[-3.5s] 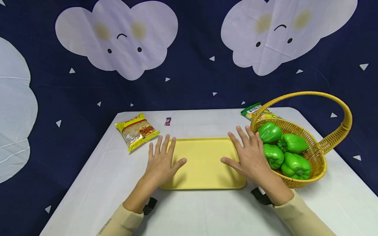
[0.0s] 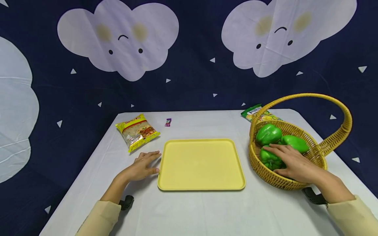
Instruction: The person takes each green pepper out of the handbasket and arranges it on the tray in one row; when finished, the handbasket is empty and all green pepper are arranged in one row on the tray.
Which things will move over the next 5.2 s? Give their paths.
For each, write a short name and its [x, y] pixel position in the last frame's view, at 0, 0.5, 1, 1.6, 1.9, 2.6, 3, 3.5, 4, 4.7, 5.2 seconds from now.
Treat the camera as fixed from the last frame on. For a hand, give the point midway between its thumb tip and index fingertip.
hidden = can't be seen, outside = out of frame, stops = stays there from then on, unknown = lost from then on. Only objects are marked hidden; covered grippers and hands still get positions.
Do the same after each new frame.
green bell pepper: [270, 158] [270, 158] [270, 156] [271, 155] [273, 153] [272, 150] [263, 151] [243, 155] [223, 157] [204, 157] [192, 159]
right hand: [269, 160] [269, 160] [269, 157] [271, 155] [273, 153] [272, 150] [265, 151] [245, 155] [225, 157] [206, 156] [193, 157]

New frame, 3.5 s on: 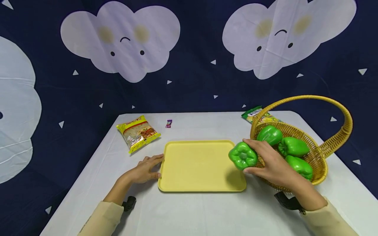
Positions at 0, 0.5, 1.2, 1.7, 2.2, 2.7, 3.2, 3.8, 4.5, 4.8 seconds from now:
green bell pepper: [243, 156] [224, 158] [206, 158] [193, 159] [183, 160] [177, 161] [173, 161] [170, 160] stops
right hand: [245, 157] [226, 158] [206, 157] [194, 158] [184, 158] [177, 158] [174, 159] [172, 156] stops

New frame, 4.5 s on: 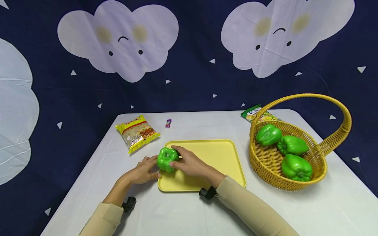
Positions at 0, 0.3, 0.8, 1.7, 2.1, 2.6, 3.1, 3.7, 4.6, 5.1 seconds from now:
right hand: [171, 155] [171, 156] [173, 154] [200, 151] [218, 150] [241, 150] [262, 153] [282, 157] [291, 165] [292, 167]

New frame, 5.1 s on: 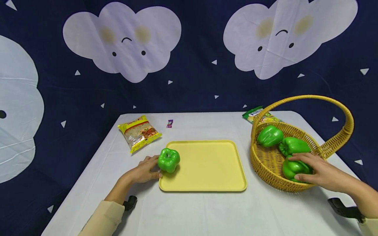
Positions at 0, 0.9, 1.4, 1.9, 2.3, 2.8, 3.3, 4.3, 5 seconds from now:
green bell pepper: [296, 169] [288, 168] [287, 167] [288, 166] [288, 163] [284, 158] [274, 154] [245, 151] [221, 151]
right hand: [293, 169] [291, 166] [289, 165] [290, 164] [292, 161] [290, 155] [281, 154] [251, 150] [227, 149]

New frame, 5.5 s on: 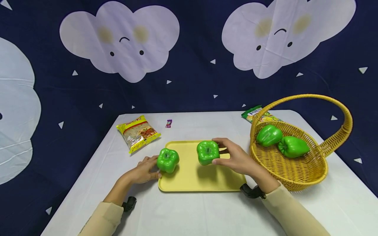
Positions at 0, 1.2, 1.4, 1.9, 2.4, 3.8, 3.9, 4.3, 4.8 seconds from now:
green bell pepper: [208, 152] [191, 158] stops
right hand: [213, 151] [195, 157] [194, 157] [193, 157] [193, 157] [204, 150] [206, 150] [217, 146] [235, 140]

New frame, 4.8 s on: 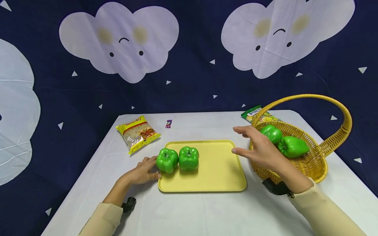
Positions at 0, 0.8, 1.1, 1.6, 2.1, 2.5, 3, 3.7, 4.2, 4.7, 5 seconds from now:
green bell pepper: [270, 134] [270, 134] [270, 134] [270, 134] [270, 134] [270, 134] [270, 134] [268, 136] [268, 137] [266, 140] [266, 141]
right hand: [235, 140] [265, 134] [273, 131] [275, 127] [273, 126] [272, 126] [269, 128] [268, 131] [267, 132] [265, 135] [265, 135]

